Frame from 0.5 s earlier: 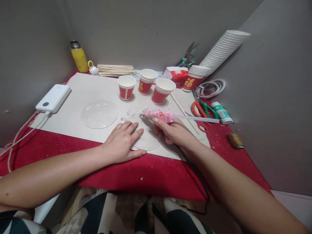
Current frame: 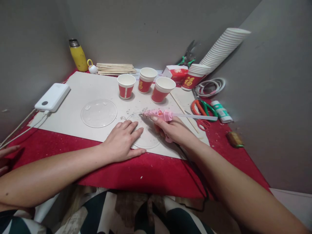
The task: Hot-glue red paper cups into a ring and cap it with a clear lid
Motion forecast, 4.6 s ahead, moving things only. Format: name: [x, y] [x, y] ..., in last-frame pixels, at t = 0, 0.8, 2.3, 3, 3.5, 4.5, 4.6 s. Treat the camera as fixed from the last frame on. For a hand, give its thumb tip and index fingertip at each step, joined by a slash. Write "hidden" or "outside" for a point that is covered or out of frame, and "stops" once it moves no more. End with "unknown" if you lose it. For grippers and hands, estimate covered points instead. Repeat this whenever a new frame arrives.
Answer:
pink hot glue gun: [162, 116] [162, 117] [163, 120] [166, 122] [194, 115] [183, 130] [182, 131]
left hand: [145, 151]/[142, 129] [145, 151]/[142, 129] [146, 151]/[142, 130] [145, 151]/[142, 130] [141, 137]/[140, 123] [129, 80]/[119, 62] [129, 75]/[123, 69]
right hand: [150, 116]/[158, 131] [149, 117]/[146, 123] [150, 124]/[149, 127] [154, 125]/[149, 125] [177, 123]/[169, 115] [181, 135]/[186, 131] [182, 136]/[186, 131]

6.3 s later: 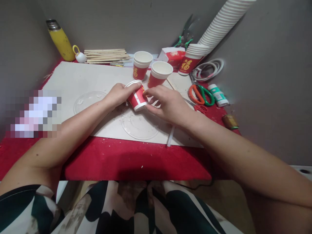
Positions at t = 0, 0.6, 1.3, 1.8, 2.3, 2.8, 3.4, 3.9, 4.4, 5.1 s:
clear round plastic lid: [140, 123] [140, 123] [140, 123] [140, 123] [140, 123] [140, 123] [139, 123] [139, 126] [134, 128] [133, 129]
red paper cup: [136, 97] [137, 98] [138, 99] [137, 98] [132, 98] [135, 99] [135, 100] [134, 100] [131, 94] [127, 95]
left hand: [142, 82]/[131, 98] [143, 87]/[134, 98] [143, 84]/[134, 95] [134, 79]/[132, 89] [141, 145]/[137, 142] [134, 135]/[131, 136] [119, 119]/[118, 122] [118, 119]/[116, 123] [124, 117]/[134, 109] [124, 119]/[130, 111]
right hand: [145, 105]/[142, 99] [144, 107]/[139, 100] [147, 111]/[140, 98] [148, 105]/[145, 89] [132, 108]/[132, 91] [147, 97]/[146, 84] [152, 108]/[150, 109] [153, 109]/[149, 110] [150, 106]/[147, 110] [138, 111]/[127, 96]

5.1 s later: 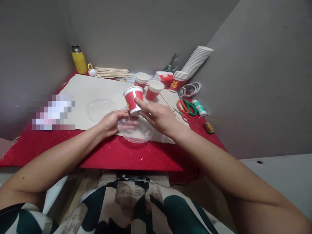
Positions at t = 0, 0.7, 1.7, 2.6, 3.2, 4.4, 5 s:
pink hot glue gun: [171, 127] [171, 127] [171, 127] [184, 119] [189, 97] hidden [167, 111]
clear round plastic lid: [136, 127] [134, 123] [142, 122] stops
red paper cup: [134, 100] [130, 95] [128, 109] stops
left hand: [130, 117]/[135, 113] [127, 113]/[131, 107] [114, 111]/[113, 97] [142, 139]/[148, 136] [141, 141]/[147, 137] stops
right hand: [141, 112]/[134, 101] [150, 108]/[148, 101] [150, 106]/[146, 108] [183, 123]/[186, 115] [172, 102]/[171, 112] unknown

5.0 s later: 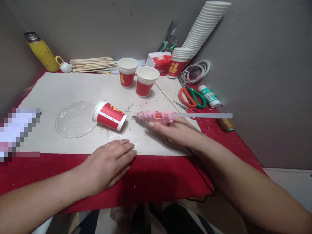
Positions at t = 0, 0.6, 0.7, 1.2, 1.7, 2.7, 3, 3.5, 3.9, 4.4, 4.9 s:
pink hot glue gun: [160, 118] [161, 118] [161, 115] [162, 117] [160, 118] [161, 115] [165, 121] [173, 137] stops
red paper cup: [146, 84] [146, 84] [146, 84] [146, 84] [146, 84] [146, 84] [146, 84] [146, 84] [144, 85] [149, 96] hidden
red paper cup: [148, 73] [148, 73] [148, 73] [148, 73] [148, 73] [148, 73] [148, 73] [148, 73] [148, 76] [174, 73] hidden
left hand: [129, 164]/[137, 154] [129, 164]/[138, 154] [130, 164]/[138, 154] [130, 164]/[138, 154] [129, 164]/[137, 154] [129, 165]/[138, 154] [128, 164]/[136, 154] [126, 165]/[135, 155] [127, 164]/[135, 154] [120, 158]/[129, 153] [152, 198]/[141, 96]
right hand: [146, 122]/[137, 117] [147, 123]/[137, 116] [147, 121]/[138, 115] [148, 123]/[138, 116] [146, 122]/[136, 116] [148, 120]/[140, 113] [158, 127]/[160, 124] [173, 111]/[172, 101] [150, 86]/[151, 89] [171, 100]/[166, 106] unknown

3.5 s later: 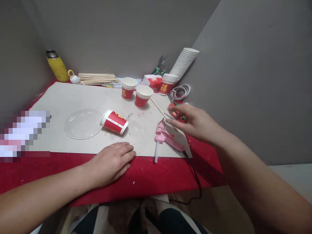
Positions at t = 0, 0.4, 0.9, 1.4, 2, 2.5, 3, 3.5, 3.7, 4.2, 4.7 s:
red paper cup: [143, 98] [144, 99] [151, 106] [137, 153] [76, 108] [86, 101] [89, 97] stops
red paper cup: [145, 91] [147, 92] [165, 95] [150, 140] [147, 124] [135, 124] [133, 121] [132, 120] [132, 119] [130, 120] [133, 118]
left hand: [129, 163]/[136, 155] [129, 162]/[136, 154] [128, 152]/[135, 148] [154, 170]/[150, 106] [88, 105]/[76, 92] [91, 100]/[77, 85] [130, 169]/[134, 159] [130, 173]/[134, 159] [131, 173]/[134, 159] [131, 172]/[134, 158] [129, 158]/[134, 154]
right hand: [166, 120]/[165, 113] [148, 100]/[149, 103] [165, 110]/[162, 114] [168, 172]/[162, 180] [150, 111]/[157, 120] [137, 111]/[142, 118] [134, 109]/[139, 115] [140, 116]/[139, 102] [137, 130]/[130, 118] [132, 132]/[126, 123] [160, 125]/[155, 114]

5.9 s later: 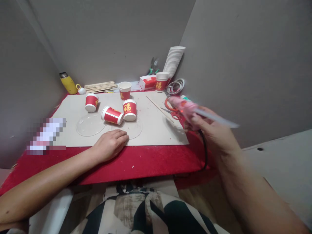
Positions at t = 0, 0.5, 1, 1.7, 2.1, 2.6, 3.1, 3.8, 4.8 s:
pink hot glue gun: [187, 109] [167, 120] [157, 122] [156, 122] [160, 123] [159, 123] [156, 123] [160, 123] hidden
left hand: [126, 142]/[129, 138] [125, 141]/[128, 137] [126, 143]/[129, 136] [126, 142]/[130, 136] [126, 143]/[130, 136] [126, 143]/[130, 136] [126, 143]/[130, 137] [126, 143]/[130, 136] [137, 148]/[134, 133]
right hand: [187, 116]/[185, 114] [155, 124]/[147, 118] [148, 126]/[140, 123] [148, 126]/[141, 122] [151, 127]/[144, 123] [150, 129]/[143, 124] [148, 127]/[141, 123] [152, 128]/[145, 122] [133, 117]/[135, 116]

